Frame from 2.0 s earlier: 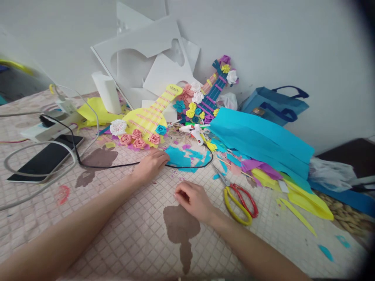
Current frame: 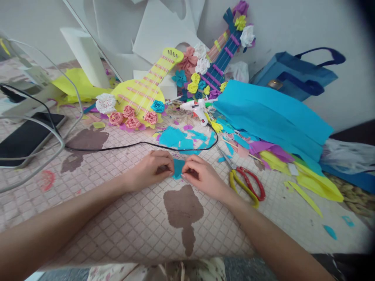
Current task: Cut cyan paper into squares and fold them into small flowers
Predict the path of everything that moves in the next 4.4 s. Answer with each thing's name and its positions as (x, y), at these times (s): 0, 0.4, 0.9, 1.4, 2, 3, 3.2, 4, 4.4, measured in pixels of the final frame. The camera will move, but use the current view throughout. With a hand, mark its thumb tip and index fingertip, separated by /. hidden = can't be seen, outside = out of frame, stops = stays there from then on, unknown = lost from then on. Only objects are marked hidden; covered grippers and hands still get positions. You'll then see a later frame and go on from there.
right hand: (184, 175)/(184, 177) (183, 176)/(183, 176) (185, 183)/(179, 185) (185, 184)/(183, 181) (184, 184)/(183, 179) (185, 180)/(183, 176) (187, 176)/(185, 178) (184, 176)/(184, 178) (182, 176)/(182, 177)

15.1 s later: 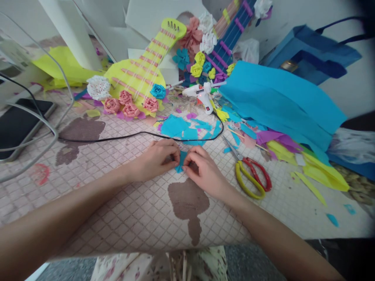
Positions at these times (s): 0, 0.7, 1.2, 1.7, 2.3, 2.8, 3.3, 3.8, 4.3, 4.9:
left hand: (175, 161)/(177, 165) (175, 162)/(177, 165) (177, 163)/(178, 164) (178, 163)/(178, 165) (178, 172)/(178, 165) (176, 163)/(177, 161) (181, 162)/(177, 158) (182, 166)/(176, 158) (186, 163)/(177, 156) (181, 163)/(176, 156)
right hand: (186, 167)/(186, 169) (186, 167)/(185, 169) (186, 167)/(184, 167) (184, 171)/(184, 168) (181, 175)/(184, 168) (180, 169)/(183, 166) (182, 169)/(183, 163) (189, 154)/(187, 154) (189, 155)/(188, 155) (193, 152)/(192, 153)

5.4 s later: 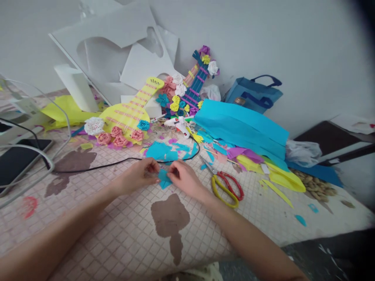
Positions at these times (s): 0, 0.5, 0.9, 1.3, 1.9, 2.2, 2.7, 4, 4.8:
small cyan paper square: (164, 178) (166, 165) (167, 180) (164, 180) (164, 174) (163, 173) (161, 172) (163, 175) (164, 177)
left hand: (160, 180)/(158, 174) (162, 167)/(161, 171) (165, 176)/(159, 182) (165, 173)/(158, 181) (162, 170)/(158, 170) (161, 171)/(157, 167) (159, 169)/(155, 163) (158, 184)/(160, 183) (157, 183)/(162, 183)
right hand: (170, 174)/(172, 175) (171, 163)/(174, 167) (167, 173)/(169, 170) (165, 175)/(170, 174) (170, 176)/(165, 164) (174, 178)/(167, 170) (172, 179)/(168, 175) (170, 186)/(166, 179) (172, 185)/(169, 186)

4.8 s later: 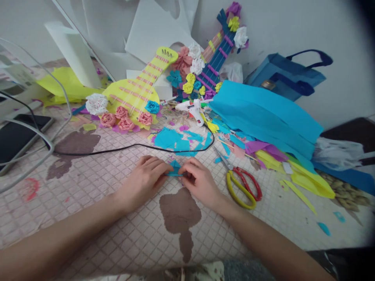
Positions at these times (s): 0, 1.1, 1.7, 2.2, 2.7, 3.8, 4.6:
small cyan paper square: (175, 169) (175, 171) (175, 172) (174, 172) (175, 173) (173, 174) (174, 179)
left hand: (166, 175)/(172, 174) (168, 178)/(170, 181) (166, 178)/(168, 181) (166, 176)/(167, 179) (173, 180)/(172, 179) (164, 182)/(168, 179) (165, 185)/(167, 189)
right hand: (182, 178)/(180, 179) (185, 180)/(183, 181) (182, 183)/(179, 179) (180, 182)/(179, 180) (182, 181)/(180, 182) (185, 180)/(181, 182) (181, 188)/(182, 188)

